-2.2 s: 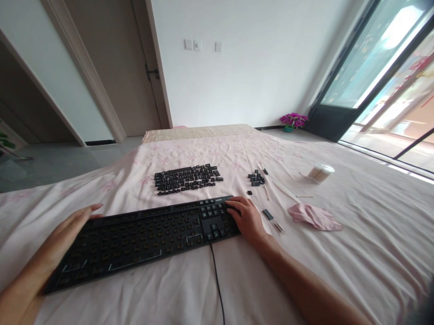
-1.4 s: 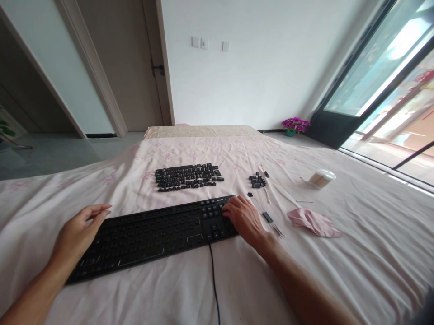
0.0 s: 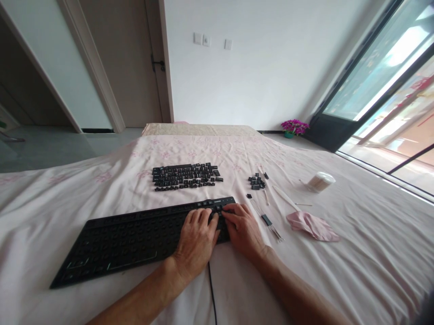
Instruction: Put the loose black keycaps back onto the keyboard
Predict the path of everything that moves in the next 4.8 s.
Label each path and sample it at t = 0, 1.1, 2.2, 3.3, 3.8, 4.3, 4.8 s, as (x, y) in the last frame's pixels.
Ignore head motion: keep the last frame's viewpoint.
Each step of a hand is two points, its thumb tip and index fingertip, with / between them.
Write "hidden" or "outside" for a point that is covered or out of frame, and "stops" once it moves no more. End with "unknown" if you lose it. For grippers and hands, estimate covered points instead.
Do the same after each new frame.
wire keycap puller with black handle: (270, 225) (270, 225) (270, 225) (270, 225) (270, 225) (265, 220) (259, 216)
left hand: (216, 230)/(220, 215) (217, 230)/(223, 219) (217, 231)/(224, 216) (187, 214)/(192, 204) stops
right hand: (229, 218)/(218, 214) (229, 214)/(226, 202) (236, 215)/(229, 201) (235, 221)/(217, 214) (246, 210)/(231, 205) (263, 216)/(259, 208) (258, 201)/(258, 187)

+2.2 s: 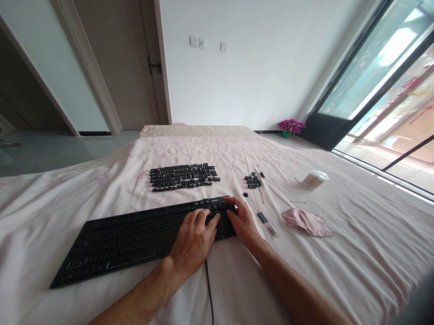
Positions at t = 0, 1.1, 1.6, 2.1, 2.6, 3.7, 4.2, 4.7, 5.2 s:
wire keycap puller with black handle: (267, 223) (267, 223) (267, 223) (260, 218) (254, 213) (252, 234) stops
black keycap: (245, 194) (245, 194) (245, 194) (245, 194) (245, 194) (245, 196) (221, 208) (208, 224) (206, 225)
left hand: (214, 229)/(221, 214) (184, 213)/(189, 203) (185, 213)/(190, 203) (186, 213)/(190, 203) (185, 213)/(190, 203) (186, 214)/(191, 203) (198, 219)/(204, 207) (207, 225)/(209, 219) (204, 228)/(205, 225)
right hand: (232, 213)/(226, 200) (231, 219)/(214, 212) (242, 208)/(227, 203) (259, 213)/(255, 206) (253, 199)/(253, 186) (247, 198)/(243, 193) (226, 208)/(223, 202) (211, 222)/(212, 215) (207, 226)/(207, 222)

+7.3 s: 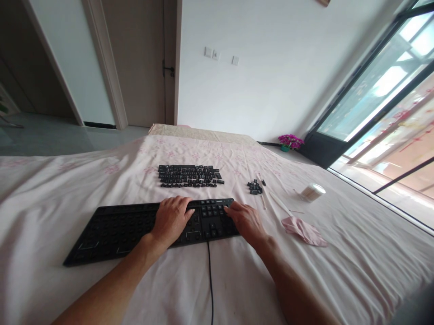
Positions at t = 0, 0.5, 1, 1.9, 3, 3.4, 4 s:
right hand: (228, 212)/(224, 215) (229, 211)/(223, 210) (229, 212)/(223, 212) (238, 220)/(224, 210) (234, 221)/(221, 217) (244, 219)/(232, 212) (255, 220)/(251, 213)

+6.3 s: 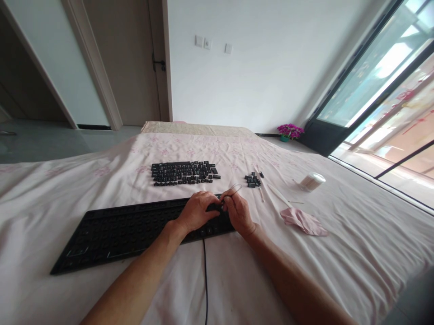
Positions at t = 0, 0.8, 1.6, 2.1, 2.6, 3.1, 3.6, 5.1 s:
wire keycap puller with black handle: (225, 200) (231, 199) (229, 201) (249, 204) (250, 207) (251, 211) stops
black keycap: hidden (220, 211) (221, 213) (200, 203) (194, 204) (207, 217) stops
left hand: (219, 212)/(220, 206) (219, 218)/(224, 208) (223, 218)/(221, 209) (198, 202)/(198, 198) (188, 206)/(195, 203) (206, 214)/(205, 214) (206, 211)/(208, 209) (209, 210)/(206, 209)
right hand: (226, 197)/(221, 201) (232, 198)/(224, 201) (238, 190)/(229, 193) (247, 191)/(243, 188) (240, 195)/(235, 195) (212, 215)/(205, 215) (214, 212)/(212, 224) (212, 215)/(207, 216)

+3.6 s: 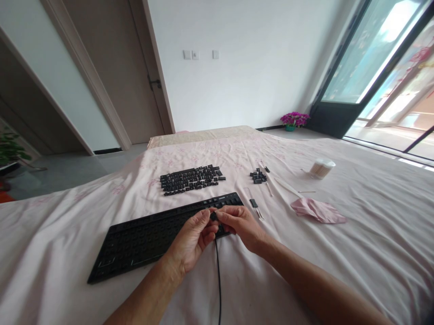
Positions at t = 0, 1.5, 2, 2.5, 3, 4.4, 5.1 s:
left hand: (210, 212)/(214, 211) (213, 211)/(212, 211) (212, 212)/(209, 209) (215, 217)/(211, 208) (211, 221)/(212, 207) (217, 220)/(205, 208) (204, 213)/(211, 208)
right hand: (216, 212)/(217, 224) (216, 215)/(212, 217) (214, 218)/(210, 220) (215, 216)/(210, 216) (216, 219)/(213, 213) (217, 223)/(210, 218) (231, 203)/(226, 201)

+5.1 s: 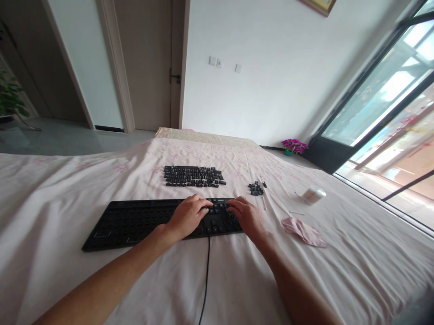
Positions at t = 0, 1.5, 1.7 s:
left hand: (206, 209)/(213, 206) (218, 203)/(222, 201) (218, 203)/(222, 200)
right hand: (232, 206)/(227, 203) (224, 210)/(222, 212) (224, 210)/(222, 212)

